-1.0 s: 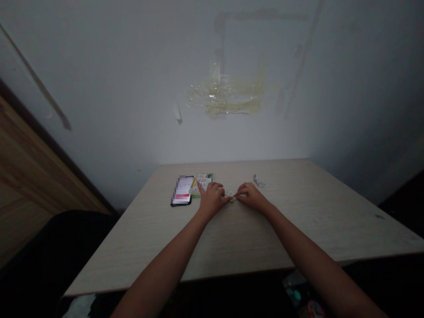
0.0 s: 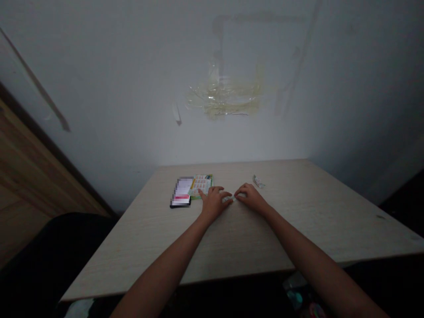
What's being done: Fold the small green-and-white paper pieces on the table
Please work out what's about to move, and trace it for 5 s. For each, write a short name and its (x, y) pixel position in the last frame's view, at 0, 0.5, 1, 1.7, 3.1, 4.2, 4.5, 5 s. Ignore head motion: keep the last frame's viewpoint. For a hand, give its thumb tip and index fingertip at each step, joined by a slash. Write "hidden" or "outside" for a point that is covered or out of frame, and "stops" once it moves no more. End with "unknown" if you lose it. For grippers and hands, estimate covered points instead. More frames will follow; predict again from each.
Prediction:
right hand: (237, 197)/(235, 196) (237, 196)/(236, 195) (237, 197)/(235, 195) (237, 197)/(232, 194) (238, 200)/(240, 203) (239, 198)/(238, 202) (239, 200)/(238, 204) (238, 204)/(232, 204)

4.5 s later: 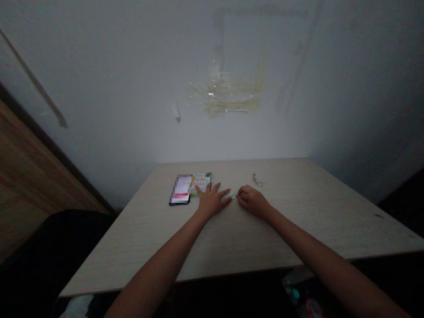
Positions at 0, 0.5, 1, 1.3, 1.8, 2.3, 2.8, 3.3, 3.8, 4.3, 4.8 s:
left hand: (232, 198)/(230, 190) (231, 198)/(230, 190) (226, 195)/(228, 190) (225, 197)/(226, 192) (223, 198)/(225, 195) (225, 201)/(226, 195) (226, 202)/(227, 199) (226, 201)/(225, 199) (226, 200)/(227, 201) (226, 202)/(227, 201) (226, 198)/(227, 198)
right hand: (238, 198)/(238, 202) (237, 202)/(232, 202) stops

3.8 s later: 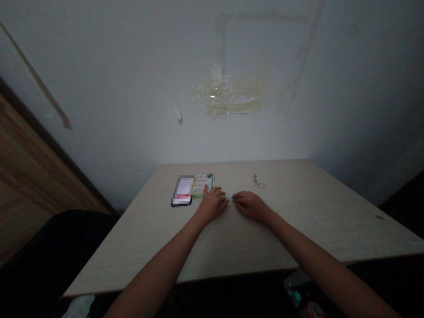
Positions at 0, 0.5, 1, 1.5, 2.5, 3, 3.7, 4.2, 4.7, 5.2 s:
left hand: (227, 202)/(228, 203) (227, 204)/(228, 202) (227, 200)/(228, 199) (228, 203)/(231, 200) (231, 205)/(233, 201) (230, 205)/(233, 201) (228, 203)/(230, 200) (226, 202)/(228, 198) (225, 199)/(226, 197) (227, 194)/(228, 192)

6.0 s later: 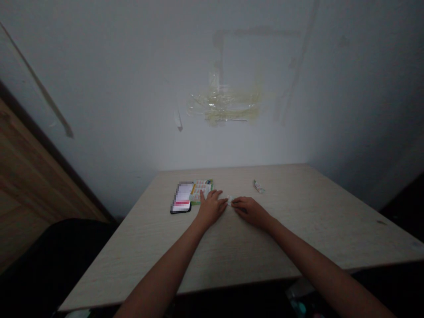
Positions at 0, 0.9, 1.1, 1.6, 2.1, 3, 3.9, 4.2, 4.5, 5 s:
right hand: (236, 210)/(230, 207) (238, 205)/(232, 203) (238, 205)/(233, 203) (235, 204)/(230, 198) (234, 203)/(228, 195) (237, 208)/(232, 208) (239, 204)/(238, 204) (239, 201)/(239, 202) (239, 203)/(234, 199) (237, 208)/(230, 208)

